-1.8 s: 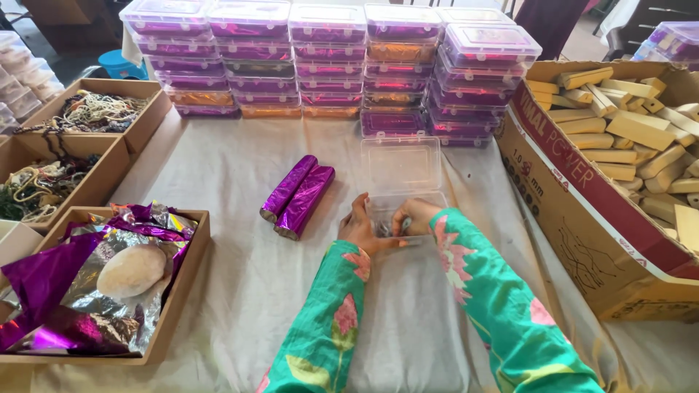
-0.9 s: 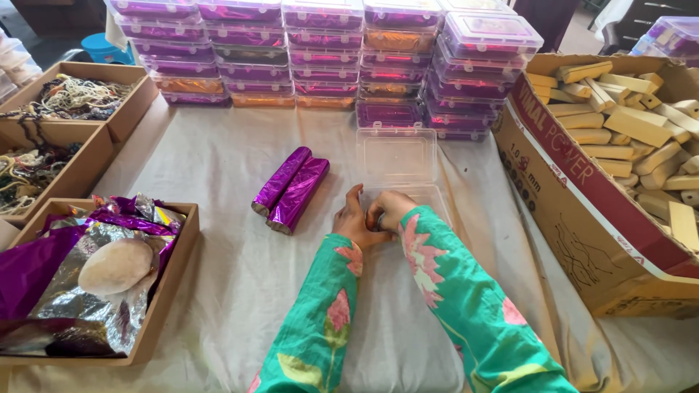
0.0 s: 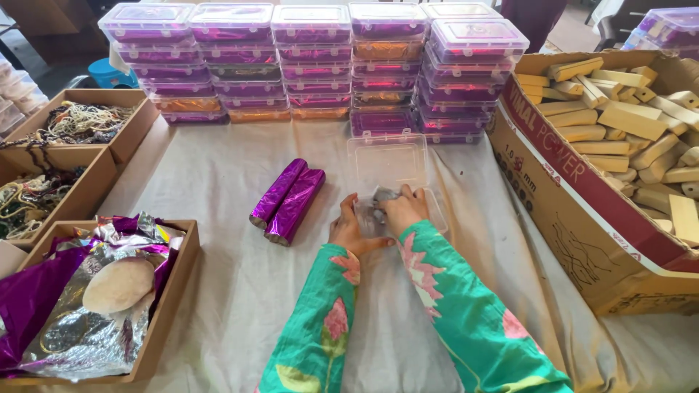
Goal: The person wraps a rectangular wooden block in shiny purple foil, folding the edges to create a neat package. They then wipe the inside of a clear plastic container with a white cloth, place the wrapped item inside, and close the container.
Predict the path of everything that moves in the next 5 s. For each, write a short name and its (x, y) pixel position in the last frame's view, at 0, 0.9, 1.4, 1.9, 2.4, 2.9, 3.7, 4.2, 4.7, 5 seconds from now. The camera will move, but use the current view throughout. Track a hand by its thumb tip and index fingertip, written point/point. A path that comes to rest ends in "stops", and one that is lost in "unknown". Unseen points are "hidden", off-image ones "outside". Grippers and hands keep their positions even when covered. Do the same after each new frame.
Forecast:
white cloth: (382, 200) (407, 229) (371, 224) (389, 209) (382, 211) (372, 220) (369, 208) (412, 200) (405, 218) (400, 229)
right hand: (389, 214)/(377, 208) (415, 231)/(408, 225) (373, 220)/(363, 220) (402, 210)/(388, 206) (400, 210)/(384, 209) (379, 232)/(371, 231) (378, 212)/(367, 209) (419, 213)/(404, 202) (425, 217)/(427, 208) (410, 235)/(409, 228)

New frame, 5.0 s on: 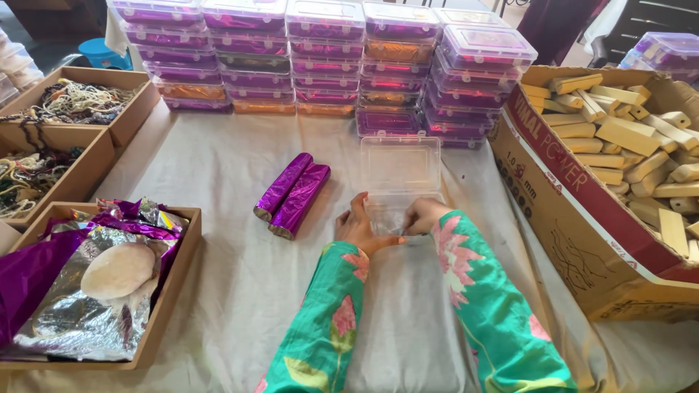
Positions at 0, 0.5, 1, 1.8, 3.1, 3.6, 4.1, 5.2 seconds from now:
purple foil-wrapped block: (300, 201) (300, 201) (300, 201) (300, 201) (300, 201) (300, 201) (300, 201) (316, 186)
white cloth: (402, 229) (371, 213) (417, 216) (378, 219) (393, 218) (446, 191) (476, 191) (476, 191)
clear plastic container with hinged lid: (402, 196) (402, 193) (400, 196) (406, 192) (403, 194) (405, 198) (421, 198) (414, 185)
left hand: (404, 243)/(362, 193) (389, 237)/(359, 192) (402, 244)/(360, 194) (397, 244)/(361, 195) (400, 244)/(363, 194) (403, 242)/(364, 193) (379, 204)/(357, 181) (317, 203)/(299, 179)
right hand: (412, 236)/(411, 229) (375, 212)/(368, 205) (419, 215)/(418, 208) (384, 213)/(374, 207) (392, 214)/(392, 205) (451, 185)/(447, 178) (422, 212)/(424, 202) (424, 209)/(420, 204)

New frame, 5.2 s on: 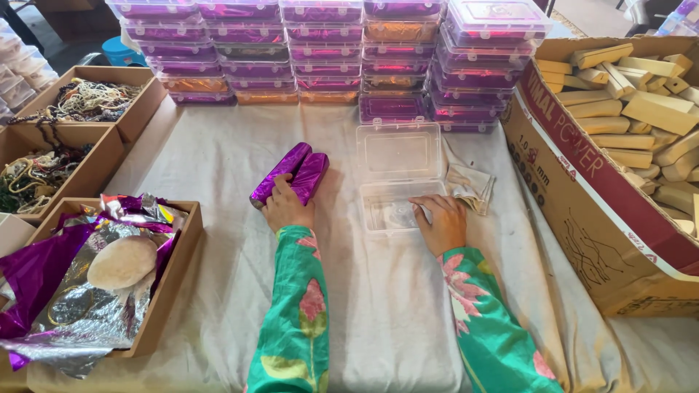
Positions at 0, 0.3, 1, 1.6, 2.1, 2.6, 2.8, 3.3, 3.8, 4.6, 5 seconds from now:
purple foil-wrapped block: (306, 183) (306, 183) (343, 171) (414, 188) (417, 191) (415, 193) (415, 193) (412, 195) (417, 187) (449, 234) (441, 235)
left hand: (308, 200)/(288, 177) (309, 198)/(285, 178) (332, 180)/(306, 171) (374, 198)/(384, 195) (385, 203)/(391, 193) (404, 204)/(395, 188) (415, 208)/(395, 205) (401, 203)/(391, 205) (409, 219)/(395, 188) (432, 260)/(429, 229) (425, 260)/(434, 223)
right hand: (415, 207)/(411, 201) (416, 206)/(411, 201) (420, 207)/(428, 184) (431, 200)/(414, 186) (429, 203)/(424, 196) (423, 203)/(420, 195) (424, 203)/(422, 195) (413, 208)/(415, 199) (417, 205)/(424, 199) (484, 182)/(432, 184) (472, 200)/(463, 177)

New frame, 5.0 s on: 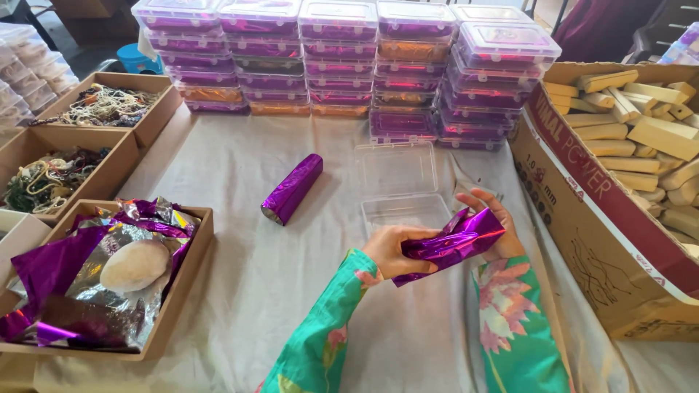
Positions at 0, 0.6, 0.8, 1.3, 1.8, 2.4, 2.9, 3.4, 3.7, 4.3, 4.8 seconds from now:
purple foil-wrapped block: (449, 246) (426, 228) (425, 230) (401, 217) (410, 203) (406, 212) (414, 216) (432, 208) (426, 214) (418, 231) (412, 235)
left hand: (434, 270)/(443, 233) (414, 245)/(422, 211) (415, 250)/(423, 211) (397, 233)/(404, 195) (394, 232)/(398, 195) (399, 237)/(405, 208) (407, 228)/(402, 203) (404, 220)/(387, 184) (410, 232)/(395, 186) (400, 224)/(388, 219) (387, 222)/(379, 222)
right hand: (481, 213)/(472, 190) (522, 204)/(523, 180) (486, 194)/(481, 171) (405, 215)/(398, 188) (469, 182)/(460, 173) (420, 218)/(414, 200) (432, 220)/(432, 199) (459, 215)/(457, 193) (450, 221)/(446, 197) (439, 231)/(433, 212) (431, 233)/(429, 219)

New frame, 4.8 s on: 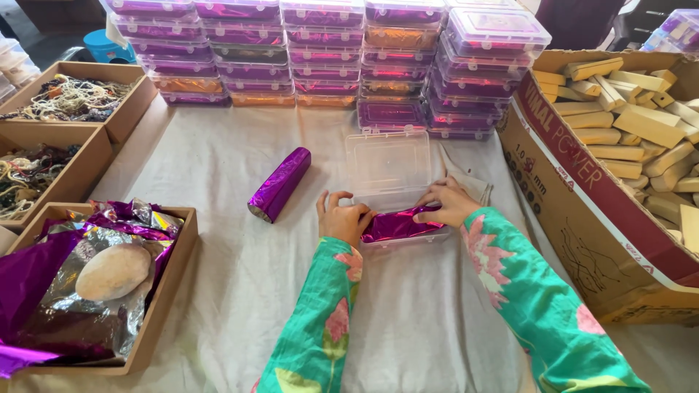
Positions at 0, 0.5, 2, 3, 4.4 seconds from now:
left hand: (375, 212)/(367, 213) (399, 233)/(380, 210) (396, 243)/(376, 214) (356, 219)/(343, 188) (401, 244)/(381, 203)
right hand: (419, 223)/(417, 209) (416, 213)/(418, 207) (432, 226)/(424, 202) (430, 209)/(427, 201) (409, 233)/(422, 193)

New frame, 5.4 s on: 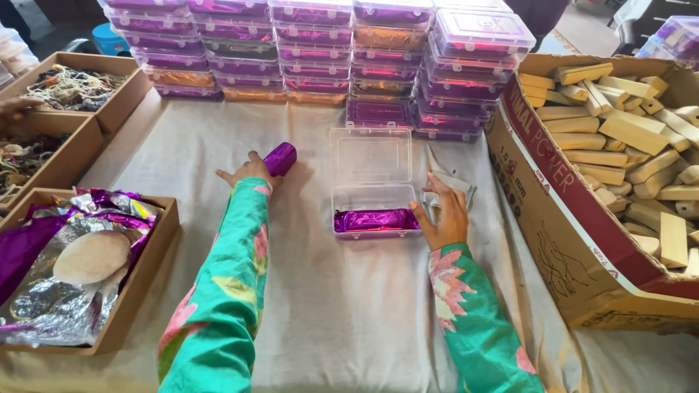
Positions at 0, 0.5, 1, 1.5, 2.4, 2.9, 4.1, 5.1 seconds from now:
purple foil-wrapped block: (269, 169) (275, 175) (357, 195) (360, 190) (356, 185) (340, 183) (383, 200) (381, 197)
left hand: (281, 182)/(249, 156) (282, 175)/(251, 156) (357, 194)/(333, 179) (364, 192)/(337, 174) (362, 190)/(333, 175) (337, 184)/(320, 180) (362, 210)/(356, 183) (363, 213)/(352, 184)
right hand: (410, 204)/(430, 174) (414, 203)/(430, 176) (401, 185)/(395, 179) (389, 188)/(381, 186) (384, 197)/(366, 199) (391, 187)/(358, 195) (405, 214)/(404, 193) (398, 213)/(402, 181)

